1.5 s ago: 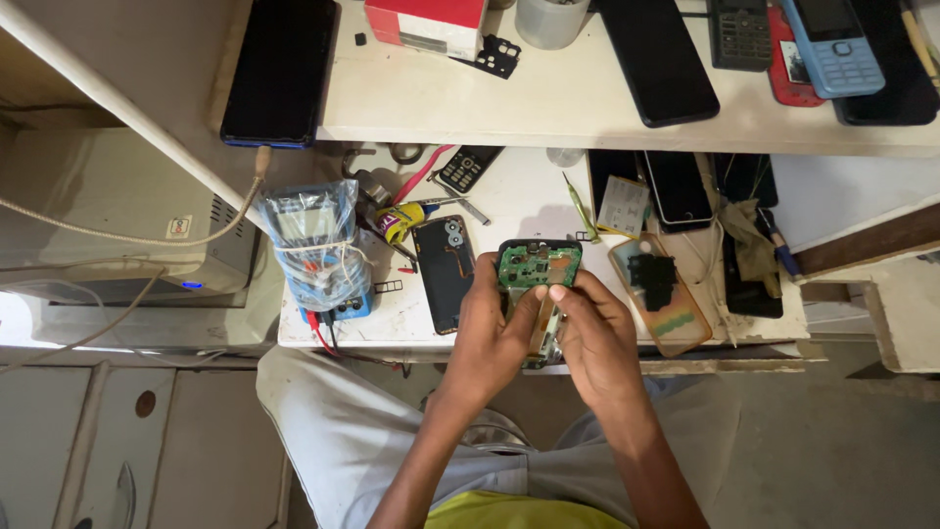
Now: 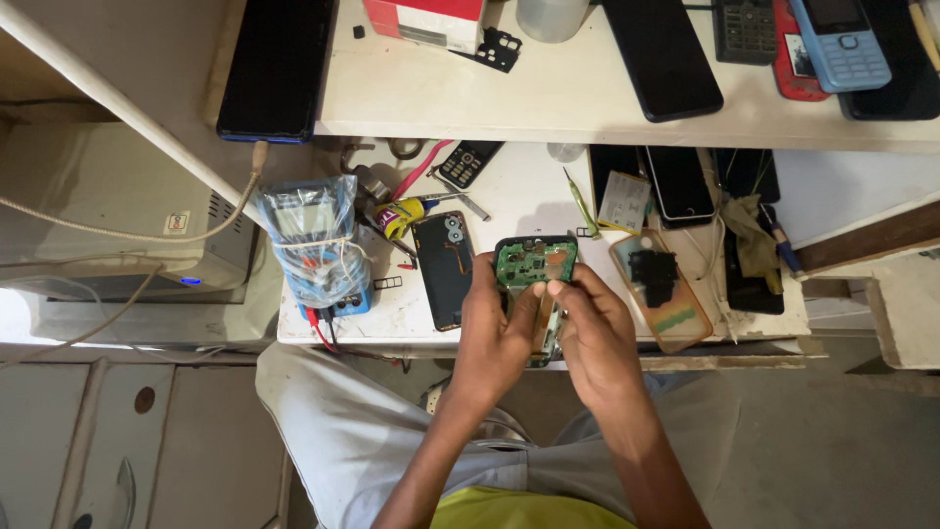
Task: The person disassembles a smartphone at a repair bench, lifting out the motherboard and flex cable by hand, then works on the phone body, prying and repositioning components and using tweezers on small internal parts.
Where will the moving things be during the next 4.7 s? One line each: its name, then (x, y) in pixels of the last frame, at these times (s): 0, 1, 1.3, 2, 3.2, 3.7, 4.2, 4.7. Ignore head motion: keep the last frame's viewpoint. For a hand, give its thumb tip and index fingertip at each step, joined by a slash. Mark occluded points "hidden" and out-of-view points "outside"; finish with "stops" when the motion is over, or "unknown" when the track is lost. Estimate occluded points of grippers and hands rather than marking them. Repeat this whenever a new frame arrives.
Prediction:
left hand: (539, 284)/(520, 266) (535, 281)/(516, 263) (537, 282)/(518, 265) (529, 281)/(512, 264) (533, 283)/(510, 266) (534, 281)/(511, 263) (532, 281)/(507, 267) (522, 282)/(503, 257)

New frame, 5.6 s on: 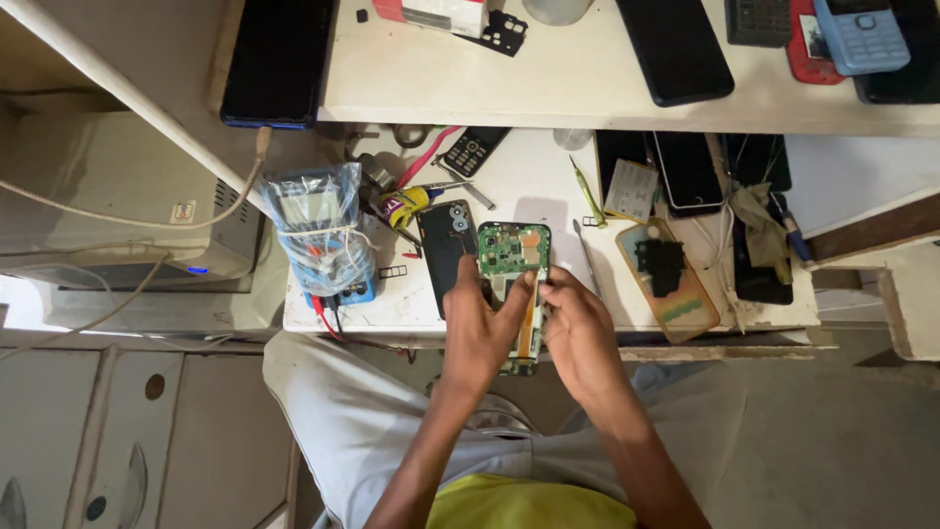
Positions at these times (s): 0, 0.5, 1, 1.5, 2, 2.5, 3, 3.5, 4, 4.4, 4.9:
opened smartphone body with green motherboard: (511, 295) (513, 295) (513, 301) (518, 314) stops
left hand: (529, 275)/(500, 279) (530, 283)/(504, 274) (497, 265)/(492, 240) (510, 280)/(513, 254) (504, 268)/(517, 266) (524, 283)/(525, 269) (512, 276)/(511, 266) stops
right hand: (553, 290)/(535, 272) (552, 287)/(540, 279) (559, 281)/(545, 273) (573, 263)/(555, 261) (566, 268)/(556, 252) (570, 269)/(563, 256) (549, 300)/(546, 251) (548, 295)/(544, 259) (545, 298)/(535, 265) stops

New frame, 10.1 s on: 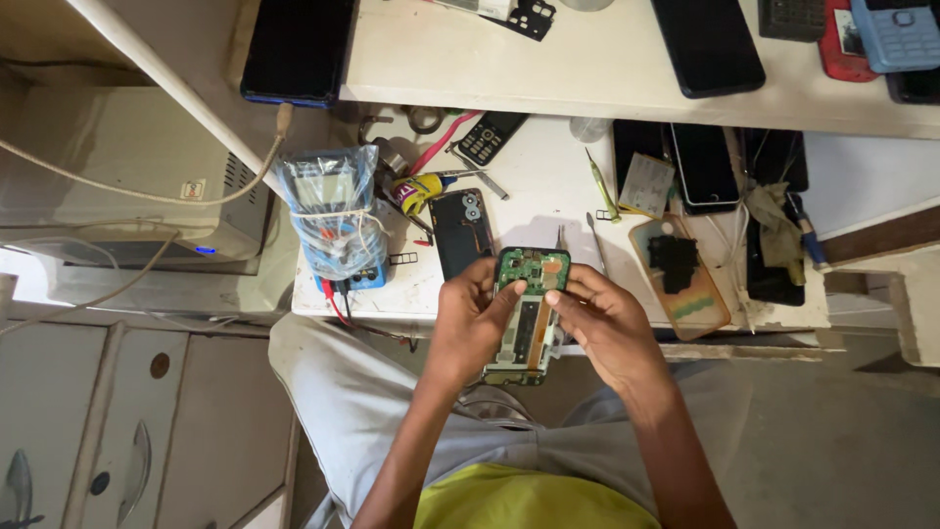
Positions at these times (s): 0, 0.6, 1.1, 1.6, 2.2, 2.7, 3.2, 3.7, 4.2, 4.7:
opened smartphone body with green motherboard: (526, 314) (522, 317) (518, 323) (514, 308) (522, 268) (535, 260) stops
left hand: (523, 285)/(525, 274) (519, 284)/(523, 281) (488, 261)/(511, 269) (472, 251)/(495, 259) (460, 235)/(460, 233) (489, 293)/(479, 273) (471, 294)/(463, 272) (476, 279)/(463, 248) stops
right hand: (552, 295)/(542, 272) (548, 297)/(541, 274) (546, 290)/(532, 272) (536, 298)/(524, 283) (540, 263)/(538, 254) (552, 250)/(561, 239) (557, 250)/(561, 238) (589, 283)/(591, 260) (576, 311)/(588, 279) (570, 312)/(585, 275)

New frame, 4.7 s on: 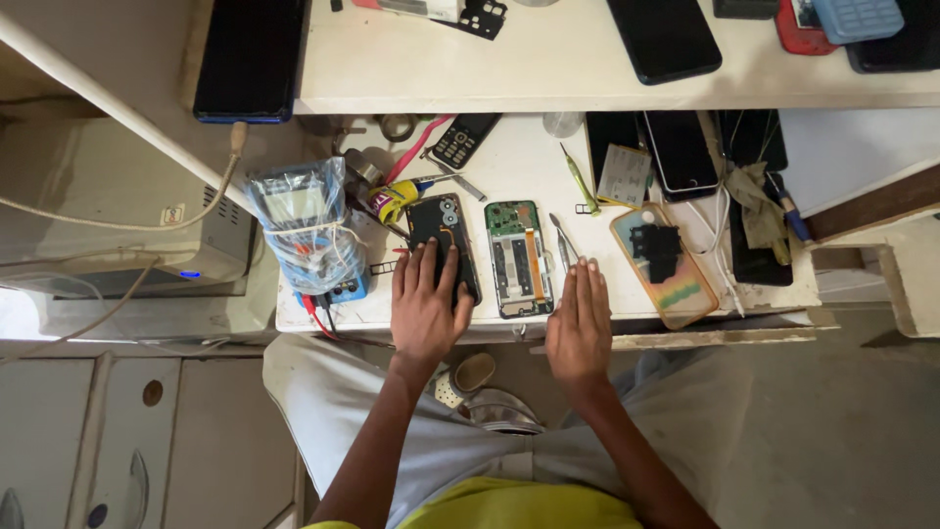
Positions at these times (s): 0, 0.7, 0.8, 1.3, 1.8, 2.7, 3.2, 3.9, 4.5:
black plastic motherboard cover: (655, 248) (655, 248) (655, 248) (655, 248) (653, 249) (650, 252) (658, 248) (557, 231) (520, 226)
right hand: (563, 308)/(574, 269) (621, 314)/(641, 284) (634, 310)/(655, 283) (574, 286)/(581, 264) (643, 264)/(682, 238) (644, 268)/(658, 231) (644, 261)/(668, 229) (547, 251)/(564, 214) (522, 243)/(535, 211)

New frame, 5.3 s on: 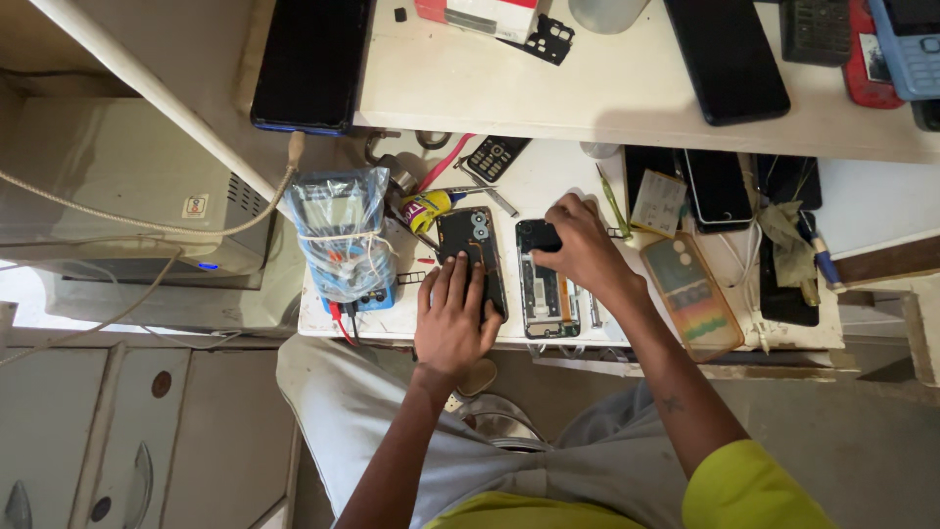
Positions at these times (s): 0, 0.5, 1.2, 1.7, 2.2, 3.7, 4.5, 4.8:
metal tweezers: (593, 310) (593, 310) (587, 289) (583, 275) (581, 272) (609, 239) (596, 227) (594, 224)
left hand: (488, 304)/(476, 262) (486, 303)/(473, 262) (535, 293)/(524, 231) (539, 296)/(527, 235) (557, 291)/(535, 240) stops
right hand: (536, 258)/(550, 224) (536, 257)/(551, 214) (573, 276)/(568, 248) (561, 286)/(558, 258) (571, 276)/(562, 254) (594, 254)/(601, 244) (571, 225)/(571, 218) (567, 224)/(569, 218)

